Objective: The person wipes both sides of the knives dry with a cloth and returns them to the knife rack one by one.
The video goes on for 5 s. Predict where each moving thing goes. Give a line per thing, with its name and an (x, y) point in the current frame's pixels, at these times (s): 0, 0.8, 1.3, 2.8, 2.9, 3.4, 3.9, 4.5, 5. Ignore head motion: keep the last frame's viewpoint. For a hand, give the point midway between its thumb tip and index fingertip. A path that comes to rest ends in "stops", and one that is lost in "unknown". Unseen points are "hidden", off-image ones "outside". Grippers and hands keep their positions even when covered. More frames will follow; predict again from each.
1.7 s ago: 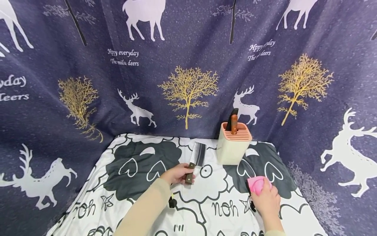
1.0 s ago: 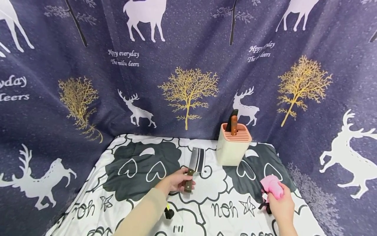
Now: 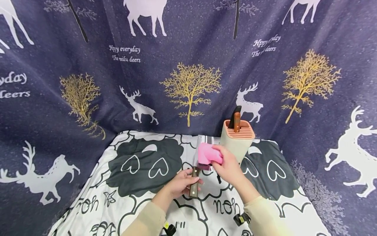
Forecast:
cleaver with dark wooden handle: (199, 167) (197, 167) (201, 163) (199, 167) (199, 166) (196, 163) (200, 145) (203, 148) (200, 145)
pink cloth: (209, 155) (198, 154) (204, 144) (213, 138) (214, 138) (211, 141) (192, 163) (192, 165) (190, 160)
left hand: (199, 177) (198, 176) (199, 177) (195, 185) (195, 187) (193, 183) (193, 181) (196, 185) (193, 182)
right hand: (213, 155) (197, 154) (203, 144) (213, 137) (214, 138) (212, 141) (192, 164) (190, 169) (189, 163)

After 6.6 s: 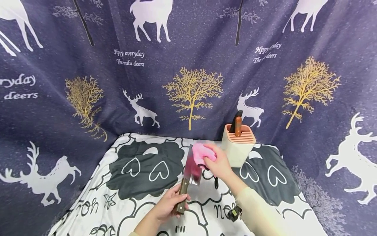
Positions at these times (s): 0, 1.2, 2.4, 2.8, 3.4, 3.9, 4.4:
cleaver with dark wooden handle: (191, 172) (186, 151) (187, 179) (195, 158) (195, 160) (195, 157) (192, 182)
pink cloth: (203, 154) (181, 165) (192, 168) (184, 175) (185, 175) (187, 171) (195, 166)
left hand: (187, 191) (177, 189) (183, 195) (186, 195) (186, 195) (185, 193) (188, 199)
right hand: (203, 152) (179, 169) (192, 166) (182, 177) (184, 178) (186, 173) (194, 168)

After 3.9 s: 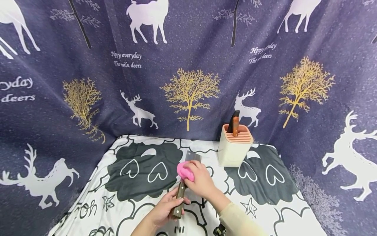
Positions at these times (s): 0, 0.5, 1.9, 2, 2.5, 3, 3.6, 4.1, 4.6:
cleaver with dark wooden handle: (193, 157) (191, 182) (193, 182) (192, 182) (193, 161) (186, 185) (195, 178) (193, 169) (198, 152)
pink cloth: (185, 171) (193, 167) (208, 158) (203, 159) (185, 176) (188, 171) (200, 152) (207, 152) (190, 170)
left hand: (184, 194) (186, 199) (186, 202) (186, 201) (185, 195) (186, 198) (187, 195) (184, 182) (187, 176)
right hand: (184, 174) (192, 168) (208, 157) (204, 159) (184, 178) (185, 172) (199, 151) (207, 150) (190, 171)

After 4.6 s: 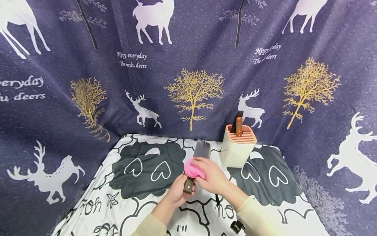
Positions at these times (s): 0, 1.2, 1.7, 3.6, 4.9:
cleaver with dark wooden handle: (201, 152) (200, 161) stops
pink cloth: (194, 170) (190, 182) (194, 193) (188, 181) (202, 177)
right hand: (193, 170) (190, 194) (197, 200) (189, 191) (200, 179)

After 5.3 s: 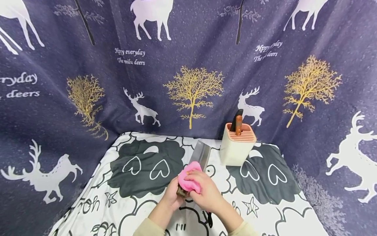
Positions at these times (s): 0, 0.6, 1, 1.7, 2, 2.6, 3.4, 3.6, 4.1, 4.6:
cleaver with dark wooden handle: (199, 158) (198, 162) (193, 162) (195, 162) (190, 162) (184, 161) (183, 156) (185, 156) (186, 161) (189, 162)
pink cloth: (190, 178) (184, 191) (192, 198) (216, 198) (220, 199) (220, 200) (219, 201) (220, 201) (220, 199) (215, 176)
right hand: (188, 186) (184, 202) (193, 204) (216, 198) (221, 197) (220, 198) (220, 199) (220, 198) (221, 196) (215, 172)

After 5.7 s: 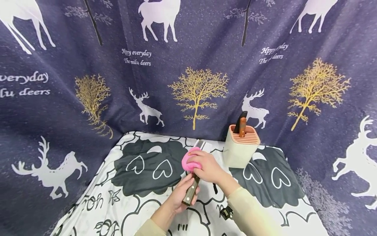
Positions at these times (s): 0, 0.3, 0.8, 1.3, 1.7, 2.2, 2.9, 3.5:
cleaver with dark wooden handle: (196, 176) (194, 169) (198, 168) (200, 170) (200, 170) (195, 170) (201, 159) (196, 177)
pink cloth: (190, 161) (194, 154) (201, 149) (209, 146) (221, 148) (207, 157) (191, 174) (196, 165)
left hand: (196, 176) (196, 176) (197, 180) (196, 183) (194, 184) (194, 181) (196, 186) (197, 185)
right hand: (190, 166) (194, 159) (200, 152) (208, 147) (219, 146) (206, 152) (189, 174) (195, 167)

